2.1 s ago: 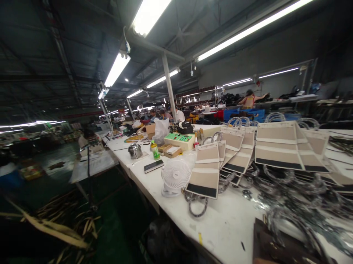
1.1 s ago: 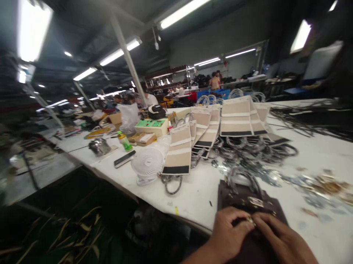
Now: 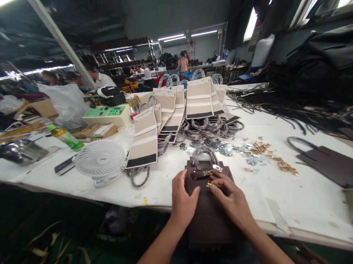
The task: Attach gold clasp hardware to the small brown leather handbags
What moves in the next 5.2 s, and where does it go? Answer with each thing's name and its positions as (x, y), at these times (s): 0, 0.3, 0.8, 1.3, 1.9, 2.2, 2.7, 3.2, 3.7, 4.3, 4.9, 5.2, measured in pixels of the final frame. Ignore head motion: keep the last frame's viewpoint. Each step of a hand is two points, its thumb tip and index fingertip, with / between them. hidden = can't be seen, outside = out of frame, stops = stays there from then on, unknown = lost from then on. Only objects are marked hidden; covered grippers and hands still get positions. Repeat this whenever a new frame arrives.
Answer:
brown leather handbag panel with beige lining: (210, 209) (209, 206) (218, 203) (218, 200) (218, 201) (218, 200) (219, 200) (218, 200) (218, 201) (218, 201) (220, 203) (221, 204)
small gold clasp piece: (209, 185) (208, 176) (220, 175) (223, 174) (216, 173) (213, 173) (214, 173) (212, 173) hidden hidden hidden hidden
left hand: (194, 187)/(187, 171) (196, 183)/(180, 166) (203, 171)/(199, 169) (202, 167)/(209, 167) (196, 165)/(209, 168) (195, 165)/(206, 166) (196, 165)/(208, 168) (195, 165)/(207, 166) (195, 165)/(207, 167) (194, 164)/(207, 167) (203, 169)/(208, 170) (204, 170)/(207, 171)
right hand: (211, 185)/(212, 187) (212, 176)/(209, 177) (223, 174)/(222, 175) (225, 174)/(219, 172) (216, 172)/(212, 170) (216, 174)/(209, 170) (216, 173)/(212, 172) (214, 173)/(210, 171) (213, 175)/(211, 174) (212, 174)/(212, 175) (216, 175)/(219, 177) (215, 175)/(215, 176)

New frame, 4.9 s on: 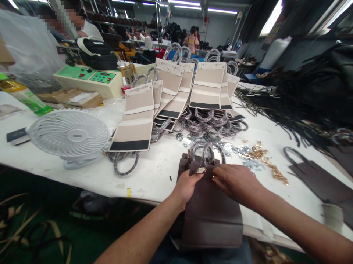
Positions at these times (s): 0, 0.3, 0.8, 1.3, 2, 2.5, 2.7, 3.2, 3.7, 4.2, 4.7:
brown leather handbag panel with beige lining: (211, 204) (212, 205) (211, 204) (211, 209) (212, 205) (216, 207) (218, 209) (219, 205) (218, 207) (220, 211) (219, 210)
left hand: (206, 170)/(207, 170) (206, 171)/(206, 170) (206, 169)/(206, 172) (209, 172)/(209, 175) (206, 173)/(207, 172) (215, 182)/(211, 174) (217, 181)/(213, 176) (215, 178)/(212, 174) (214, 179)/(212, 176) (218, 180)/(213, 176) (218, 180)/(215, 176)
right hand: (216, 177)/(219, 179) (215, 177)/(214, 177) (214, 176)/(213, 177) (217, 179)/(214, 180) (218, 179)/(213, 176) (222, 181)/(216, 175) (226, 180)/(217, 176) (223, 178)/(215, 177) (223, 178)/(215, 176) (225, 182)/(215, 178) (223, 174)/(214, 164)

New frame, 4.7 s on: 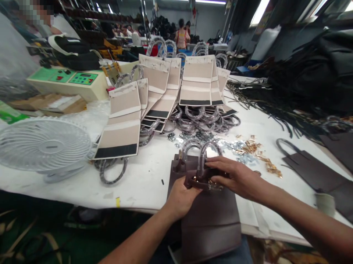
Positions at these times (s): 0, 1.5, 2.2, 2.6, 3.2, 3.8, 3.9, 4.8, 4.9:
brown leather handbag panel with beige lining: (211, 216) (206, 213) (206, 211) (206, 208) (211, 215) (215, 227) (216, 239) hidden hidden
left hand: (208, 184)/(207, 178) (206, 183)/(206, 180) (204, 181)/(205, 178) (205, 179)/(205, 176) (205, 182)/(204, 180) (203, 200)/(203, 187) (208, 208)/(206, 189) unknown
right hand: (214, 176)/(204, 166) (209, 180)/(206, 181) (208, 178)/(208, 181) (211, 180)/(207, 181) (216, 180)/(204, 166) (263, 225)/(250, 210) (251, 232)/(241, 214) unknown

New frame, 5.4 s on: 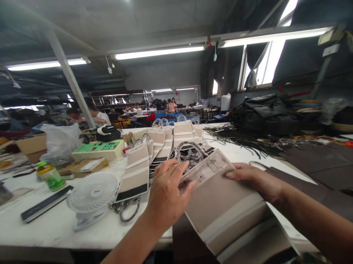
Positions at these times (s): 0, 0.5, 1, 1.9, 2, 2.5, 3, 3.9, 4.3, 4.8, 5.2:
brown leather handbag panel with beige lining: (234, 216) (230, 222) (226, 232) (223, 249) (223, 250) (225, 259) (226, 262) (227, 261) (227, 260) (228, 258) (230, 254)
left hand: (191, 180)/(190, 164) (197, 207)/(198, 203) (195, 220)/(197, 217) (194, 240)/(195, 240) (194, 241)/(196, 240) (192, 248)/(197, 246) (196, 251)/(199, 250) (199, 253)/(200, 252) (198, 254)/(200, 252) (200, 252)/(201, 248) (200, 253)/outside
right hand: (228, 177)/(216, 175) (218, 197)/(213, 201) (204, 202)/(202, 201) (197, 229)/(192, 201) (197, 231)/(192, 203) (196, 236)/(192, 207) (201, 239)/(194, 208) (201, 238)/(194, 209) (202, 240)/(195, 210) (206, 242)/(205, 239) (203, 248)/(205, 263)

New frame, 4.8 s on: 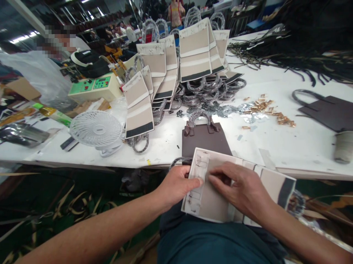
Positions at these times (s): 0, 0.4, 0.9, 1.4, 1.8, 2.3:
brown leather handbag panel with beige lining: (236, 189) (241, 189) (244, 187) (244, 189) (244, 190) (243, 192)
left hand: (205, 183)/(205, 178) (205, 186)/(206, 194) (205, 185)/(205, 194) (204, 185)/(205, 194) (203, 188)/(203, 195) (204, 191)/(207, 192)
right hand: (212, 176)/(210, 172) (209, 183)/(208, 189) (208, 182)/(211, 189) (207, 185)/(210, 196) (205, 189)/(208, 198) (204, 189)/(206, 198)

